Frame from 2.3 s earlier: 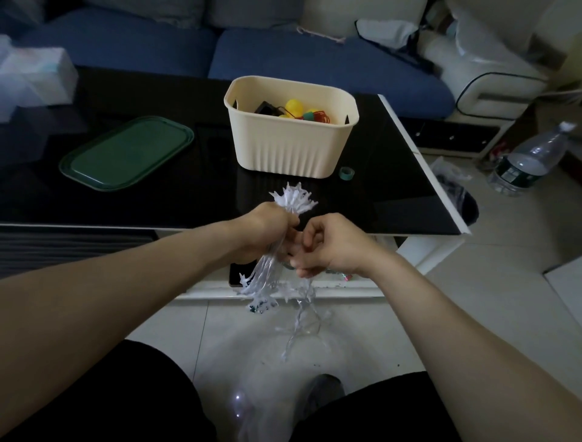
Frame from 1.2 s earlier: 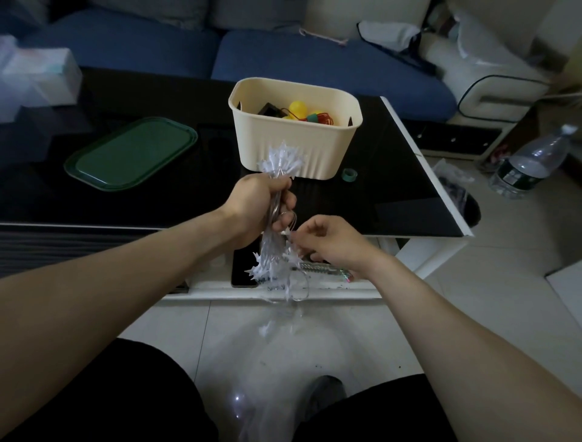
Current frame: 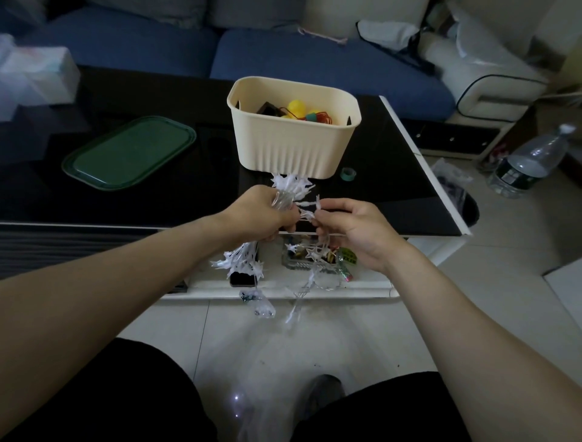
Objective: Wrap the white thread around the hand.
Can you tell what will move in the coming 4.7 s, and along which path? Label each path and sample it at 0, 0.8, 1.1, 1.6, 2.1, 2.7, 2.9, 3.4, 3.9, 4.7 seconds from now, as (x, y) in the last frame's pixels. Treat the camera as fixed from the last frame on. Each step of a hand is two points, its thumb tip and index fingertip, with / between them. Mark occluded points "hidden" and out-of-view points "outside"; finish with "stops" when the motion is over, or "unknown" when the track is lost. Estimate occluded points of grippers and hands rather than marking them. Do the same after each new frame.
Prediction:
white star string lights: (267, 228) (268, 229) (268, 231) (266, 230) (286, 236) (282, 235) (285, 236) (283, 236) (279, 237) (282, 229)
left hand: (299, 214)/(294, 221) (295, 210)/(288, 222) (293, 215)/(286, 227) (290, 210)/(283, 222) (311, 212)/(299, 227) (306, 207)/(310, 227) (309, 205)/(311, 223) (310, 210)/(312, 228) (308, 209)/(297, 229) (301, 188)/(299, 209)
right hand: (315, 214)/(316, 205) (309, 235)/(310, 220) (317, 240)/(316, 222) (357, 249)/(353, 254) (298, 249)/(293, 246) (312, 212)/(307, 215) (311, 203)/(312, 210) (306, 197)/(309, 219) (305, 208)/(307, 211) (312, 198)/(302, 219)

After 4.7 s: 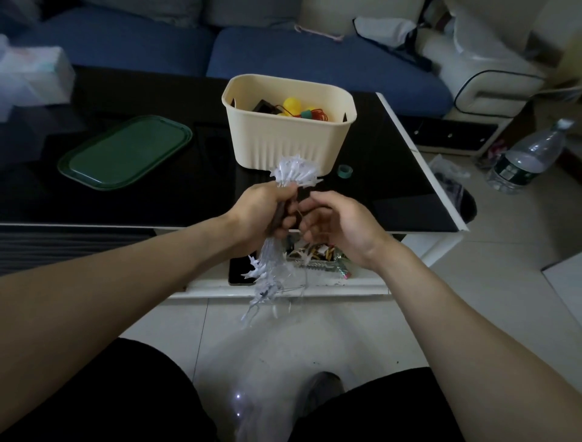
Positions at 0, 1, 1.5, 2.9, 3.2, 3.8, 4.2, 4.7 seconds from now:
white star string lights: (277, 226) (257, 219) (258, 221) (256, 220) (265, 222) (249, 210) (246, 215) (265, 225)
left hand: (296, 185)/(295, 206) (269, 171)/(277, 187) (270, 176)/(278, 197) (273, 177)/(274, 197) (287, 179)/(287, 203) (251, 161)/(254, 180) (257, 159)/(259, 174) (274, 184)/(278, 192)
right hand: (307, 195)/(297, 216) (313, 241)/(308, 243) (316, 231)/(311, 246) (346, 276)/(370, 256) (282, 262)/(290, 235) (300, 272)/(309, 273) (318, 236)/(324, 243) (293, 250)/(302, 237)

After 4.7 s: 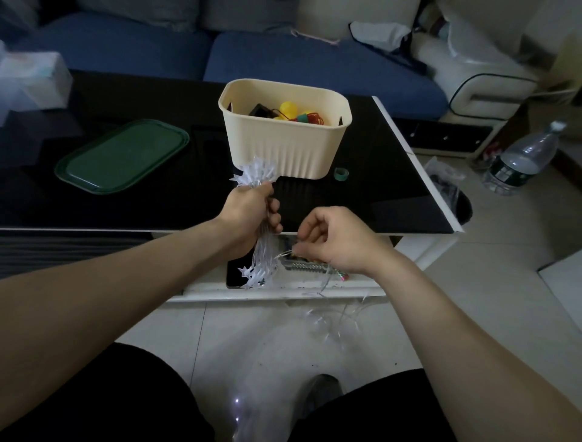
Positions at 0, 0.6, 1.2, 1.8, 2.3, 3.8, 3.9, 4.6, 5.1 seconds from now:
white star string lights: (262, 228) (262, 254) (260, 234) (272, 234) (276, 234) (265, 226) (262, 224) (248, 214) (244, 224)
left hand: (270, 187)/(274, 195) (281, 236)/(291, 247) (277, 201)/(277, 210) (291, 204)/(292, 215) (295, 203)/(293, 217) (282, 188)/(279, 204) (275, 183)/(277, 197) (251, 170)/(253, 177) (251, 187)/(253, 189)
right hand: (290, 252)/(299, 239) (272, 264)/(296, 243) (299, 264)/(295, 252) (299, 227)/(303, 231) (317, 212)/(321, 203) (281, 225)/(290, 197) (283, 224)/(289, 219) (316, 266)/(321, 266) (297, 248)/(296, 247)

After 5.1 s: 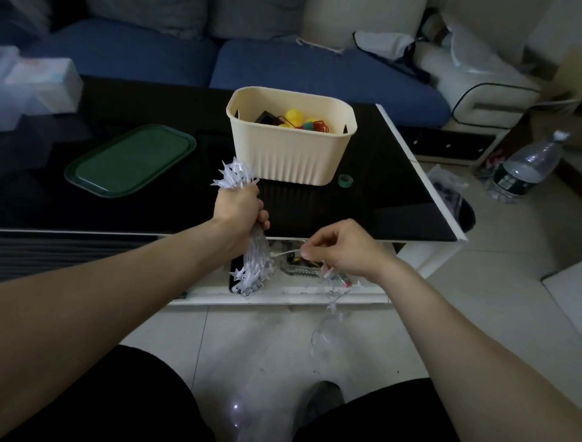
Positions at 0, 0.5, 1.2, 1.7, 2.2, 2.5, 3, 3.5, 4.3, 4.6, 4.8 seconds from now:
white star string lights: (249, 229) (268, 251) (262, 240) (265, 239) (277, 243) (284, 244) (267, 238) (267, 231) (258, 226) (256, 224) (253, 222)
left hand: (257, 193)/(259, 195) (281, 222)/(287, 230) (282, 211)/(282, 223) (286, 213)/(284, 224) (301, 214)/(303, 230) (307, 210)/(305, 232) (285, 204)/(287, 222) (281, 192)/(281, 204) (263, 186)/(268, 192) (263, 186)/(265, 192) (260, 186)/(263, 191)
right hand: (302, 254)/(300, 253) (291, 250)/(287, 242) (280, 257)/(298, 252) (302, 219)/(292, 224) (302, 214)/(300, 215) (306, 202)/(307, 216) (282, 238)/(282, 201) (291, 243)/(296, 242) (312, 256)/(314, 250) (316, 254)/(316, 253) (316, 248)/(325, 250)

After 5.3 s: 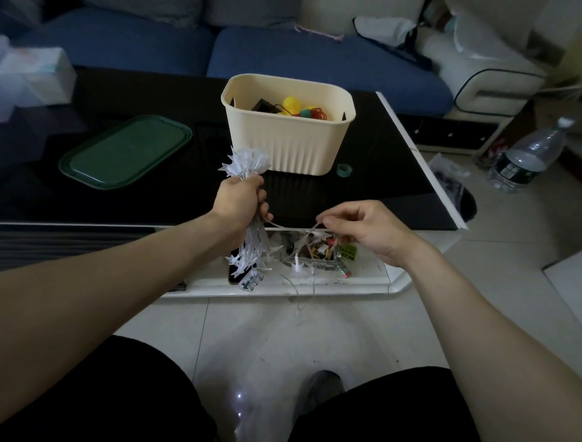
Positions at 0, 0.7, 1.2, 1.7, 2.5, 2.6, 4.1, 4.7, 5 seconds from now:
white star string lights: (251, 219) (254, 220) (254, 217) (278, 228) (261, 222) (255, 219) (272, 242) (264, 234) (263, 232)
left hand: (259, 180)/(261, 186) (261, 179)/(267, 188) (259, 172)/(264, 180) (298, 188)/(299, 193) (275, 187)/(276, 192) (270, 185)/(270, 191) (287, 209)/(294, 216) (278, 199)/(284, 213) (280, 201)/(284, 211)
right hand: (325, 223)/(316, 219) (333, 268)/(331, 272) (347, 274)/(349, 267) (277, 255)/(289, 258) (321, 208)/(320, 265) (321, 236)/(334, 275) (289, 248)/(297, 236) (292, 269)/(300, 249) (307, 217)/(305, 222)

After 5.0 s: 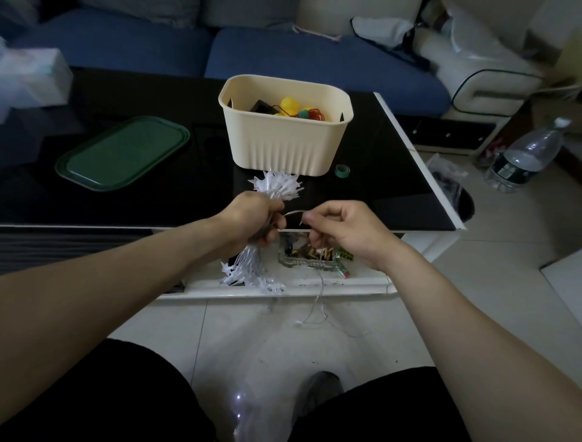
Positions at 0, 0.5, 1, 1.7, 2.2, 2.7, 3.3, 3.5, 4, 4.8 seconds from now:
white star string lights: (261, 233) (271, 233) (272, 235) (263, 216) (265, 212) (247, 206) (255, 217) (264, 223) (265, 221) (260, 238)
left hand: (278, 202)/(282, 212) (288, 201)/(291, 214) (291, 202)/(292, 221) (265, 176)/(285, 195) (267, 166)/(273, 175) (254, 169)/(250, 174) (269, 177)/(266, 184) (280, 183)/(278, 194) (282, 183)/(279, 189) (291, 214)/(288, 226)
right hand: (305, 218)/(303, 223) (300, 199)/(297, 198) (301, 206)/(289, 194) (292, 209)/(295, 212) (303, 220)/(300, 199) (312, 241)/(324, 253) (307, 239)/(300, 240) (300, 235)/(292, 234) (293, 235)/(302, 226) (277, 251)/(301, 227)

